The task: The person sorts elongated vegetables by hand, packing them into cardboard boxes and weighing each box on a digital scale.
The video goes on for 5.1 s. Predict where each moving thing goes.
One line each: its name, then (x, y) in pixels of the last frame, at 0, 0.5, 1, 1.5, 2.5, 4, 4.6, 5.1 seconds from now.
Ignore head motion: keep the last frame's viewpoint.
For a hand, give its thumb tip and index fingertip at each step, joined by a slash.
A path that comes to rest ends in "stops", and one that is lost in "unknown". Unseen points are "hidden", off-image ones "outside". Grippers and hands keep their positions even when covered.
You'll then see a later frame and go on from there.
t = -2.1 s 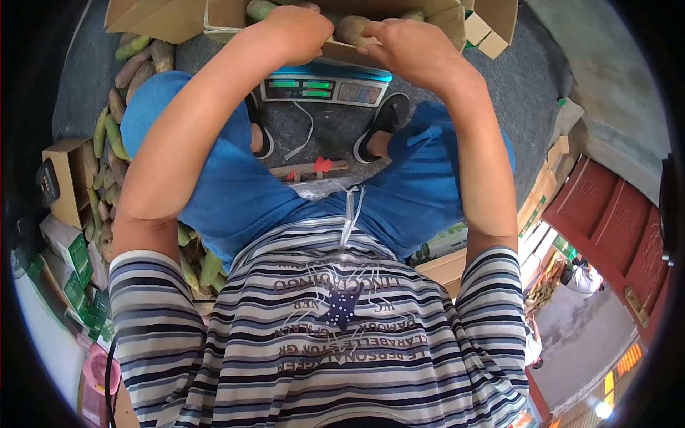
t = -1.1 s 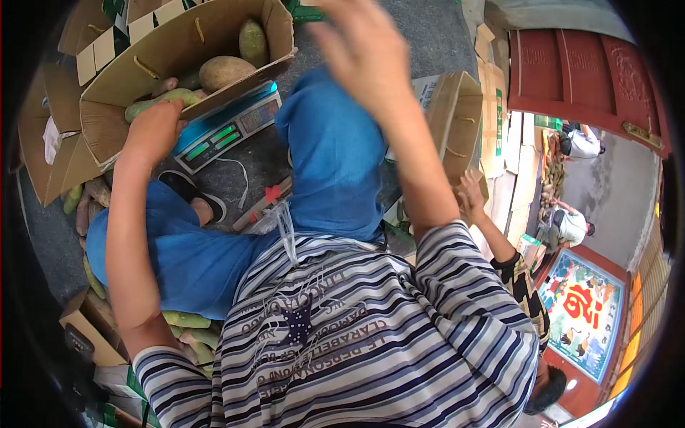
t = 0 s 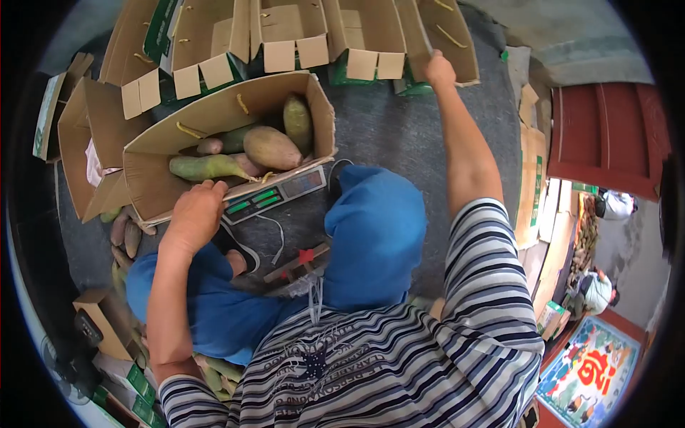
cardboard box filled with vegetables: (230, 141) (223, 159) (218, 177) (218, 184) (219, 184) (234, 142) (230, 155) (233, 184)
green printed cardboard box with yellow handles: (437, 43) (406, 57) stops
green printed cardboard box with open flaps: hidden hidden hidden hidden (391, 327) (488, 91) (455, 76) (382, 164)
left hand: (221, 205)/(220, 192) (220, 205)/(218, 191) (214, 209)/(208, 182) (218, 205)/(207, 167) (221, 204)/(213, 183) (228, 204)/(224, 191) (226, 203)/(224, 190) (217, 213)/(208, 191)
right hand: (424, 61)/(431, 52) (385, 92)/(380, 73) (223, 202)/(213, 178) (246, 208)/(242, 191) (250, 206)/(244, 191) (490, 109)/(497, 111) (468, 87)/(474, 78) (368, 144)/(357, 114)

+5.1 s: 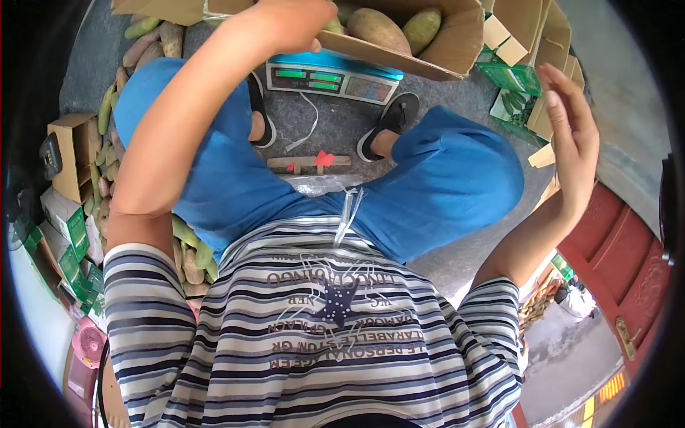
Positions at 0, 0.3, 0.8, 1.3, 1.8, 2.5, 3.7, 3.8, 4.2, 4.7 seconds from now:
cardboard box filled with vegetables: (359, 30) (350, 26) (353, 25) (346, 21) stops
left hand: (317, 46)/(320, 20) (315, 47)/(314, 31) (310, 49)/(307, 35) (310, 44)/(310, 29) (311, 43)/(314, 26) (313, 46)/(311, 29) (325, 50)/(317, 29) (324, 43)/(318, 24) (324, 44)/(327, 20) (330, 44)/(322, 24)
right hand: (551, 94)/(549, 69) (380, 36)/(377, 3) (375, 65)/(386, 51) (378, 63)/(382, 43) (380, 62)/(389, 48) (378, 61)/(385, 45) (379, 53)/(385, 36) (380, 52)/(386, 35) (378, 62)/(386, 46) (377, 60)/(385, 44)

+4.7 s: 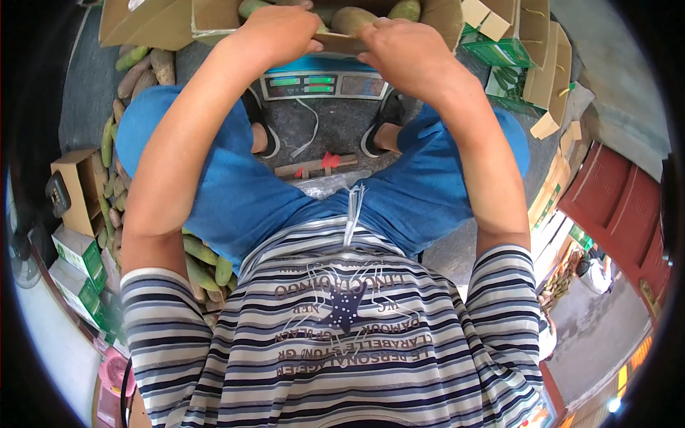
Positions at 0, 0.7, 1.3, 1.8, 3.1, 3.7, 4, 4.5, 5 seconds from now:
cardboard box filled with vegetables: (330, 24) (338, 4) (335, 8) (334, 18) (335, 1) outside (419, 30) (481, 215) (473, 257)
left hand: (317, 44)/(306, 27) (308, 46)/(299, 35) (296, 49)/(287, 40) (311, 56)/(305, 36) (321, 53)/(315, 41) (328, 47)/(327, 35) (392, 48)/(397, 45) (518, 210)/(527, 208) (345, 2)/outside
right hand: (364, 52)/(369, 36) (361, 57)/(367, 42) (378, 48)/(381, 43) (378, 53)/(389, 42) (434, 19)/(437, 8) outside (451, 18)/(456, 10) (477, 240)/(475, 242) (472, 278)/(468, 286)

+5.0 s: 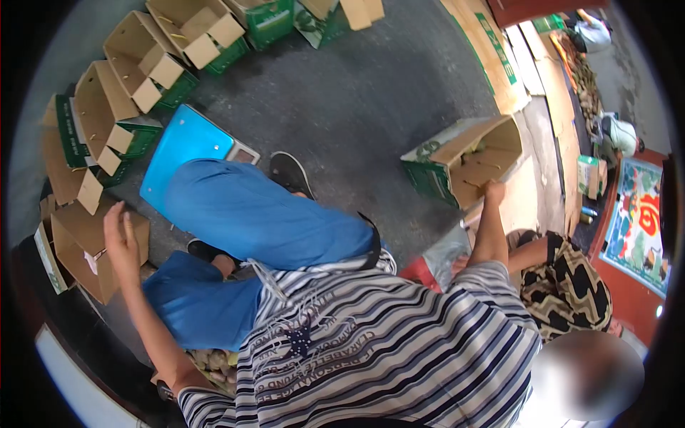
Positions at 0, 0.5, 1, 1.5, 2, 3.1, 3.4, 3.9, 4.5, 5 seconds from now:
green printed cardboard box with open flaps: (337, 17) outside (320, 22) (339, 83) (184, 38) (121, 239) (121, 231) (123, 227) (115, 220) (123, 203)
green oblong radish: hidden hidden hidden hidden hidden (209, 325) (205, 310) (199, 288) (161, 307) (119, 211)
left hand: (126, 216)/(122, 203) (162, 227)/(157, 220) (159, 226)/(153, 218) (161, 228)/(155, 221) (173, 231)/(169, 225) (174, 216)/(172, 205) (107, 297)/(100, 292) (216, 282)/(204, 287) (167, 300)/(172, 298) (129, 229)/(112, 204)
right hand: (488, 177)/(494, 185) (329, 5)/outside (344, 65)/(355, 62) (335, 97)/(347, 91) (293, 64)/(306, 48) (145, 204)/(133, 204) (143, 207)/(140, 199) (146, 198)/(143, 190) (149, 200)/(144, 192) (156, 199)/(154, 193)

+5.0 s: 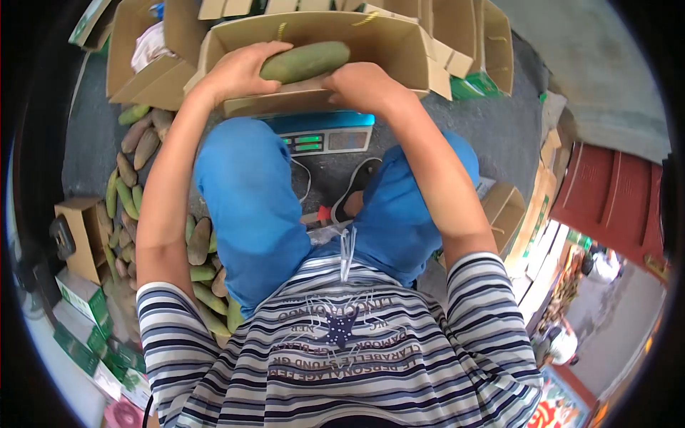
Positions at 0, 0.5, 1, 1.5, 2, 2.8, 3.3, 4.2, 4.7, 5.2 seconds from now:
green printed cardboard box with open flaps: (316, 62) (336, 77) (340, 72) (339, 67) (338, 63) (338, 67) (307, 69) (317, 71) (326, 67) (331, 70)
green printed cardboard box with yellow handles: (499, 214) (499, 214) (476, 228) (531, 142) (514, 105) stops
green oblong radish: (305, 62) hidden hidden hidden (336, 90) hidden hidden hidden hidden hidden
long brownish-green radish: hidden hidden hidden hidden hidden hidden hidden hidden (136, 111) (295, 72)
left hand: (272, 81)/(287, 43) (304, 84)/(310, 48) (308, 116)/(313, 93) (308, 107)/(308, 98) (305, 106)/(309, 97) (311, 109)/(319, 84) (163, 186)/(154, 175) (199, 233)/(182, 235) (136, 143)/(113, 131) (181, 126)/(170, 103)
right hand: (335, 101)/(333, 93) (332, 104)/(329, 96) (457, 248)/(470, 250) (521, 158)/(526, 164) (508, 122)/(510, 114) (404, 107)/(401, 80) (349, 107)/(345, 90) (345, 108)/(347, 97) (349, 99)/(341, 100) (351, 102)/(347, 103)

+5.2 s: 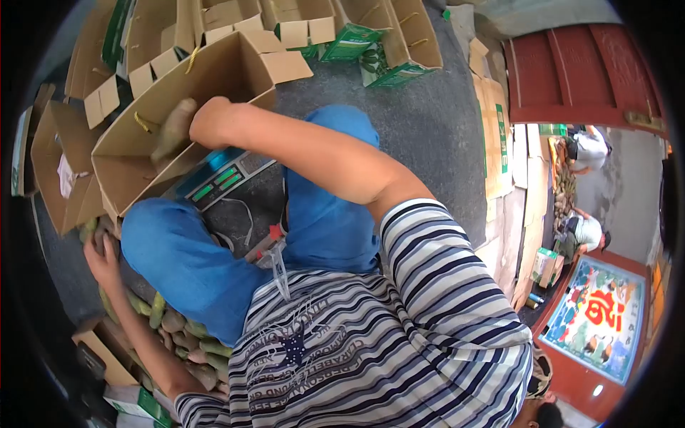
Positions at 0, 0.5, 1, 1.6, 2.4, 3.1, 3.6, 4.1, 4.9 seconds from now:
green printed cardboard box with open flaps: (184, 120) (162, 142) (158, 142) (162, 136) (154, 129) (160, 130) (160, 136) (163, 130) (189, 102)
long brownish-green radish: (173, 132) (196, 121) (196, 121) (196, 121) (196, 121) (196, 121) hidden hidden hidden
long green radish with pale tip: hidden (178, 305) (178, 304) (89, 297) (168, 144) (168, 144) hidden hidden hidden
plump yellow-green radish: hidden (177, 244) (177, 244) (177, 244) (175, 240) (86, 228) (145, 166) stops
green oblong radish: hidden (188, 299) (188, 299) (188, 299) (188, 299) (188, 299) (188, 299) (198, 288) (87, 209)
left hand: (109, 231)/(94, 218) (190, 325)/(183, 333) (201, 318)/(189, 319) (86, 311)/(82, 315) (189, 243)/(187, 250) (96, 243)/(72, 235) (159, 273)/(145, 269) (205, 286)/(194, 277) (106, 190)/(76, 170)
right hand: (214, 136)/(215, 137) (206, 147)/(196, 138) (205, 145)/(196, 133) (209, 147)/(201, 133) (203, 143)/(196, 130) (202, 144)/(196, 134) (204, 144)/(196, 135) (208, 141)/(201, 129) (208, 139)/(200, 129)

